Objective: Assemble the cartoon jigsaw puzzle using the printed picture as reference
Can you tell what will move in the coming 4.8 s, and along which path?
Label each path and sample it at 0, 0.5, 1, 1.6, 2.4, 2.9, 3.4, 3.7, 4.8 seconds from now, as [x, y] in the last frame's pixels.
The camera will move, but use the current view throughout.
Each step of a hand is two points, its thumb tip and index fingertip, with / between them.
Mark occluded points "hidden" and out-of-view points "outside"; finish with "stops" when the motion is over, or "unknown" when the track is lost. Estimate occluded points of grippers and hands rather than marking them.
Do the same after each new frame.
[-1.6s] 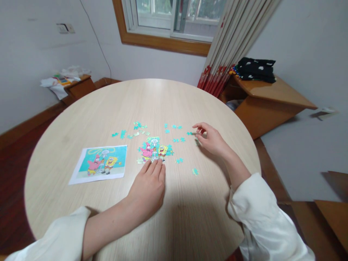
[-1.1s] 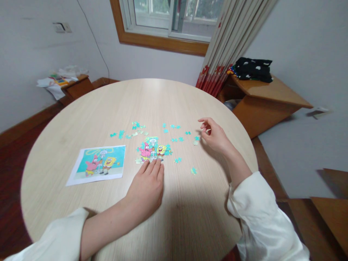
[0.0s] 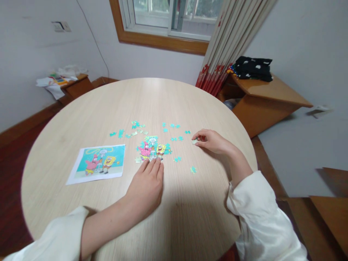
pale green jigsaw piece: [195, 142] [181, 146] [165, 157] stops
left hand: [156, 183]/[161, 164] [157, 184]/[162, 165] [157, 183]/[163, 166] [157, 183]/[163, 165] [156, 184]/[162, 165] [158, 184]/[163, 167] [159, 179]/[164, 167] [158, 178]/[165, 166] [161, 174]/[164, 158]
right hand: [195, 143]/[192, 142] [179, 145]/[183, 146] [166, 156]/[165, 158] [168, 156]/[163, 158] [166, 156]/[165, 160] [167, 156]/[166, 160] [167, 152]/[168, 155] [177, 142]/[174, 143] [179, 142]/[174, 143]

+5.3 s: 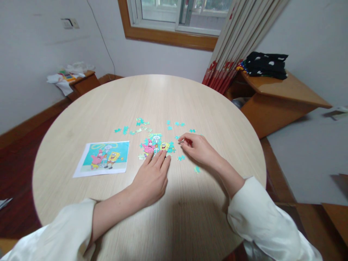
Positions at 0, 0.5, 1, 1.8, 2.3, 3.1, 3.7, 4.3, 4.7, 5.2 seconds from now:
left hand: [164, 173]/[169, 158] [164, 173]/[169, 158] [164, 175]/[168, 160] [163, 170]/[167, 165] [161, 166]/[168, 163] [140, 136]/[147, 139] [136, 131]/[134, 136] [123, 130]/[126, 132] [122, 130]/[125, 129] [124, 134]/[126, 133]

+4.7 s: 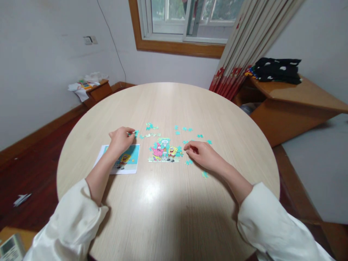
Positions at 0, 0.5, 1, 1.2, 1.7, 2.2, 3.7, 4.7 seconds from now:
left hand: [133, 134]/[135, 133] [135, 137]/[137, 137] [134, 137]/[137, 136] [134, 136]/[137, 136] [135, 134]/[139, 134] [136, 134]/[139, 134] [146, 137]/[149, 137] [146, 136]/[151, 137]

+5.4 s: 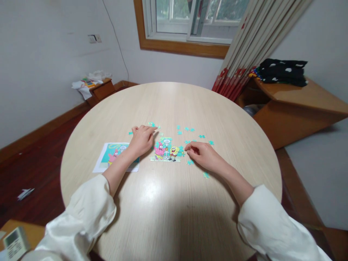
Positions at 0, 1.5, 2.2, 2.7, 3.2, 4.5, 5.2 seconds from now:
light green and yellow jigsaw piece: [156, 135] [156, 135] [156, 135] [152, 136] [154, 133] [183, 161] [180, 157]
left hand: [151, 134]/[157, 130] [133, 129]/[138, 130] [148, 135]/[151, 133] [149, 137]/[152, 138] [149, 131]/[152, 134] [168, 154]/[177, 155] [170, 164]/[179, 164]
right hand: [189, 151]/[185, 153] [189, 151]/[185, 152] [190, 150]/[185, 153] [189, 151]/[185, 153] [188, 149]/[185, 152] [188, 166]/[185, 167] [185, 161]/[184, 166]

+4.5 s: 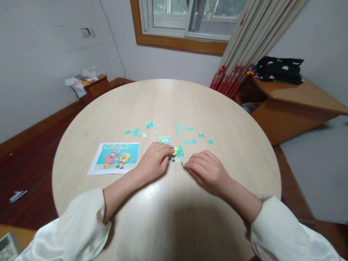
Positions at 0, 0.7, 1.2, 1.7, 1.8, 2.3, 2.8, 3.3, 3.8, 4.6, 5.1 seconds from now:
light green and yellow jigsaw piece: [184, 164] [182, 160] [180, 160] [180, 159] [180, 159] [181, 160] [176, 159] stops
left hand: [167, 155]/[176, 155] [169, 164]/[178, 164] [169, 164]/[178, 164] [170, 164]/[178, 163] [170, 164]/[178, 163] [172, 166]/[182, 162] [171, 166]/[180, 160] [171, 165]/[180, 160] [162, 151]/[171, 145] [168, 160]/[175, 155] [172, 158]/[168, 164]
right hand: [188, 166]/[184, 168] [185, 161]/[183, 166] [183, 162]/[182, 165] [182, 162]/[180, 165] [182, 162]/[180, 165] [194, 148]/[191, 151] [195, 148]/[194, 151] [195, 147]/[194, 151] [196, 147]/[193, 149] [191, 157]/[187, 159] [190, 164]/[186, 162]

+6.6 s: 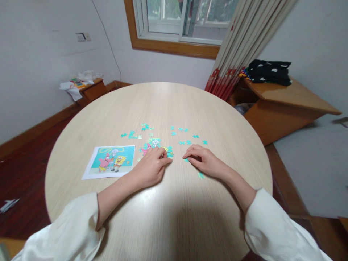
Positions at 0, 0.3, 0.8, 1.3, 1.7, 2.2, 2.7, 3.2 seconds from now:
left hand: [164, 162]/[172, 163] [164, 162]/[171, 164] [164, 162]/[170, 165] [163, 161]/[172, 162] [162, 162]/[171, 163] [171, 165]/[170, 155] stops
right hand: [189, 158]/[182, 161] [189, 157]/[183, 160] [189, 157]/[183, 161] [191, 155]/[184, 159] [193, 154]/[185, 158] [197, 146]/[190, 149] [188, 132]/[181, 128] [189, 134]/[183, 131]

